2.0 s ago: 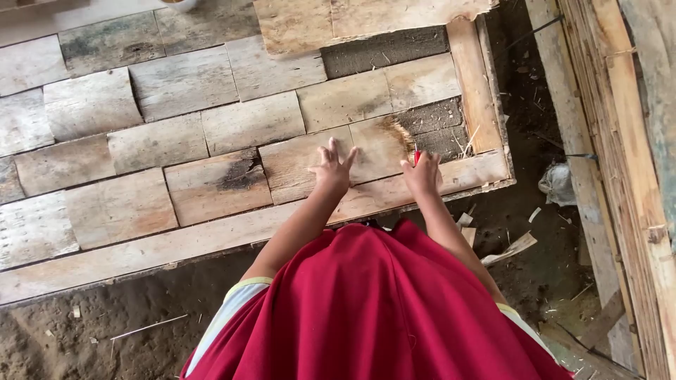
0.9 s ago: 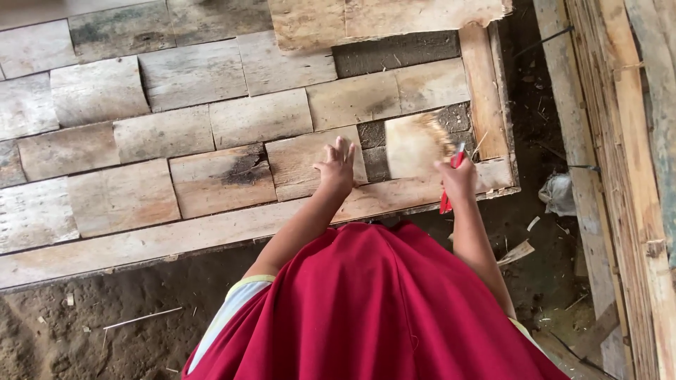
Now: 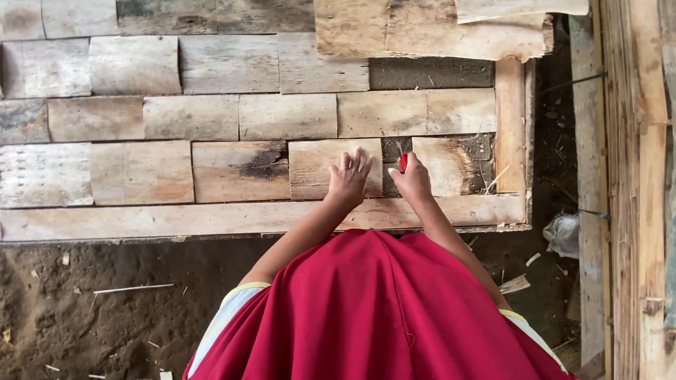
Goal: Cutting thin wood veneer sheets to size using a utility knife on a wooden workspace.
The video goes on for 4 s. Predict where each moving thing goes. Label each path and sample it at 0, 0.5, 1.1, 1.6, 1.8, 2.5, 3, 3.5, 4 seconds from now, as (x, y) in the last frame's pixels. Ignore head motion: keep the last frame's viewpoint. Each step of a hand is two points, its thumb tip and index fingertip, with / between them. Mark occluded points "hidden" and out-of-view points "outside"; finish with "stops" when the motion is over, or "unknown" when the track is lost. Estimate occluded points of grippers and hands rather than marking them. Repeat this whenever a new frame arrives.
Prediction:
red utility knife: (404, 161) (413, 166) (468, 182) (513, 174) (531, 168) (605, 179) (516, 117) (473, 90) (472, 92)
small ragged-edged veneer offcut: (441, 165) (441, 165) (431, 169) (487, 139) (507, 139) (598, 147) hidden hidden hidden
long brown-stained veneer sheet: (463, 32) (463, 32) (463, 32) (463, 32) (463, 32) (463, 32) (463, 32) (456, 40) (433, 28)
left hand: (365, 191)/(370, 157) (369, 189)/(372, 158) (401, 183)/(399, 168) (427, 171)/(424, 157) (452, 176)/(452, 154) (559, 195)/(579, 167) (487, 130)/(492, 111) (433, 101)/(421, 95) (413, 70)/(408, 70)
right hand: (391, 171)/(400, 164) (402, 174)/(409, 169) (453, 175)/(464, 173) (499, 157)/(503, 165) (512, 162)/(516, 167) (594, 183)/(609, 169) (504, 120)/(512, 112) (472, 90)/(474, 77) (465, 78)/(465, 72)

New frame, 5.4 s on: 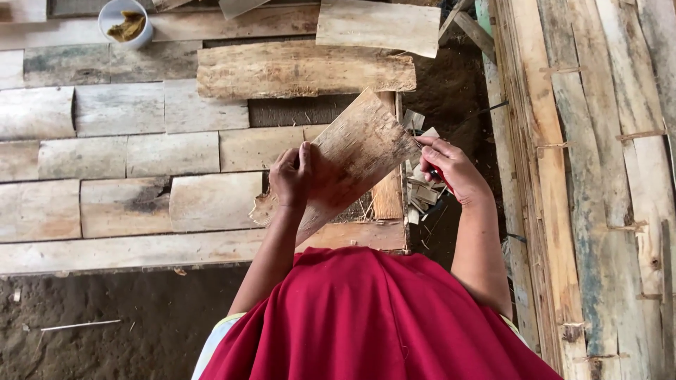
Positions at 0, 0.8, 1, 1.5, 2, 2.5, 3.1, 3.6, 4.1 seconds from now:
red utility knife: (438, 177) (447, 184) (449, 188) (476, 196) (427, 201) (372, 195) (406, 191) (423, 166) (340, 205)
long brown-stained veneer sheet: (336, 164) (343, 182) (345, 183) (349, 177) (312, 109) (289, 144) (313, 154) (344, 124) (339, 126)
left hand: (305, 145)/(306, 157) (317, 151)/(314, 164) (318, 153)/(314, 164) (324, 150)/(318, 165) (305, 139)/(304, 138) (293, 173)/(281, 166) (318, 183)/(309, 177) (325, 213)/(325, 201) (277, 212)/(271, 194)
right hand: (423, 147)/(414, 140) (432, 152)/(423, 144) (431, 155)/(423, 147) (455, 147)/(456, 134) (410, 159)/(413, 166) (367, 200)/(370, 199) (411, 157)/(408, 161) (413, 140)/(423, 133) (328, 210)/(330, 191)

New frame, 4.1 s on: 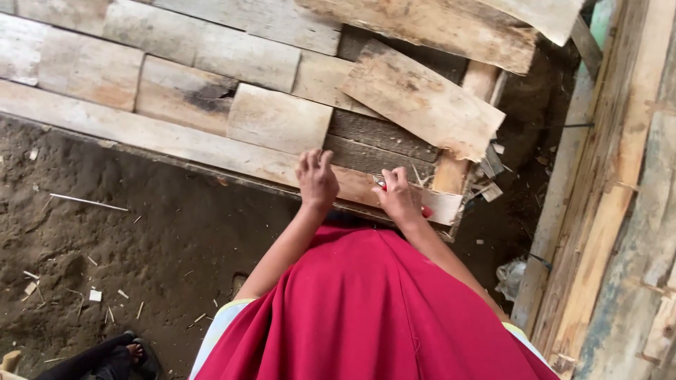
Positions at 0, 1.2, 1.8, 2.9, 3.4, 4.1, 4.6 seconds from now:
red utility knife: (389, 190) (402, 195) (466, 213) (477, 226) (450, 178) (325, 151) (365, 182)
curled pale veneer piece: (279, 120) (279, 120) (279, 120) (279, 120) (279, 120) (290, 146) (294, 162)
left hand: (327, 172)/(330, 153) (329, 173)/(338, 156) (416, 204)/(424, 198) (432, 214)/(442, 187) (410, 191)/(431, 175) (273, 159)/(261, 137) (268, 155)/(265, 144)
right hand: (375, 190)/(383, 172) (394, 190)/(399, 179) (458, 214)/(470, 207) (461, 208)/(462, 209) (444, 180)/(449, 180) (317, 159)/(327, 149) (349, 167)/(361, 168)

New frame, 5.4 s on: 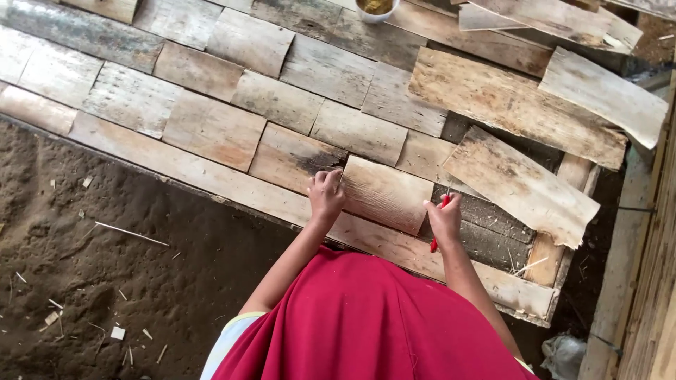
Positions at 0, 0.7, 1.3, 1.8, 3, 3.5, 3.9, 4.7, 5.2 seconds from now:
red utility knife: (441, 211) (335, 190) (296, 177) (300, 155) (292, 147) (294, 150) (256, 131) (167, 126) (164, 127)
curled pale veneer piece: (386, 195) (378, 207) stops
orange-tan veneer piece: (213, 130) (213, 130) (213, 130) (213, 130) (194, 141) (192, 141) (157, 135) (162, 150) (162, 150)
left hand: (344, 184)/(341, 173) (301, 198)/(300, 194) (263, 190)/(267, 180) (235, 158)/(221, 137) (187, 142)/(188, 136) (187, 144)/(190, 137) (178, 140)/(178, 128) (162, 150)/(146, 135) (166, 153)/(147, 139)
right hand: (425, 202)/(442, 198) (328, 195)/(334, 189) (290, 194)/(298, 175) (291, 165)/(302, 155) (275, 155)/(290, 154) (278, 158)/(291, 156) (240, 134)/(260, 130) (164, 137)/(174, 125) (162, 138)/(171, 128)

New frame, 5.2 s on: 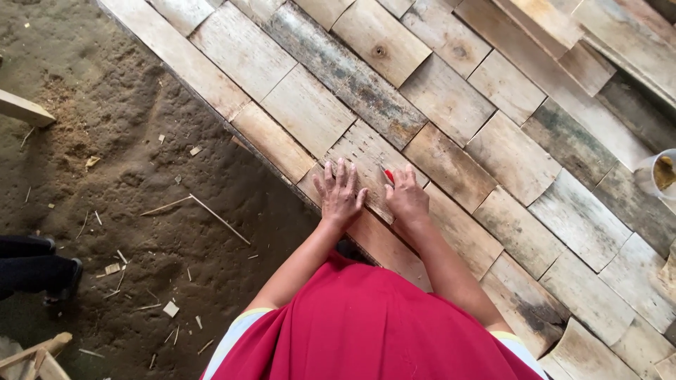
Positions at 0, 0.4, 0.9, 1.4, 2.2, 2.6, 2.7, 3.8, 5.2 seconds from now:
red utility knife: (390, 176) (405, 174) (460, 248) (477, 293) (466, 286) (481, 298) (473, 300) (463, 301) outside
curled pale veneer piece: (586, 357) (586, 357) (586, 357) (586, 357) (586, 357) (586, 357) (586, 357) (586, 357) (545, 377)
left hand: (367, 191)/(354, 167) (367, 190)/(355, 167) (408, 237)/(416, 206) (436, 291)/(455, 263) (437, 290)/(453, 264) (439, 292)/(457, 265) (439, 293)/(457, 265) (431, 286)/(447, 260) (490, 329)/(492, 325)
right hand: (385, 188)/(393, 178) (397, 183)/(407, 175) (447, 255)/(461, 253) (465, 298)/(478, 299) (458, 295)/(468, 289) (470, 307)/(481, 303) (464, 310)/(473, 304) (452, 309)/(463, 303) outside

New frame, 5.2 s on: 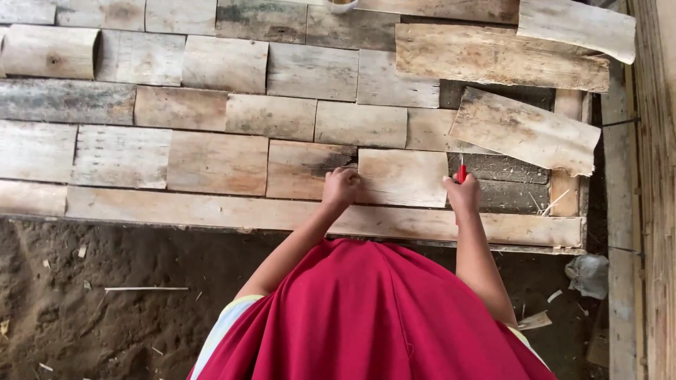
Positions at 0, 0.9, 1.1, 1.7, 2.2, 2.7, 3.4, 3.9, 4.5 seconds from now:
red utility knife: (462, 177) (473, 178) (470, 176) (465, 174) (447, 170) (432, 171) (433, 190) (466, 178) (556, 152)
curled pale veneer piece: (402, 177) (431, 170) (427, 172) (420, 173) (416, 172) (410, 171) (404, 188) (397, 190) (397, 181)
long brown-stained veneer sheet: (525, 131) (525, 131) (525, 131) (525, 131) (525, 131) (525, 131) (525, 131) (525, 131) (508, 130)
left hand: (359, 182)/(359, 178) (406, 192)/(411, 175) (423, 207)/(423, 180) (415, 205)/(417, 180) (409, 197)/(412, 182) (410, 196)/(408, 184) (407, 208)/(408, 198) (438, 202)/(440, 185) (489, 190)/(492, 171)
right hand: (444, 179)/(454, 180) (457, 175)/(463, 174) (455, 176)/(462, 175) (451, 179)/(459, 177) (443, 183)/(441, 168) (428, 182)/(433, 168) (425, 205)/(433, 192) (458, 194)/(467, 183) (547, 160)/(555, 152)

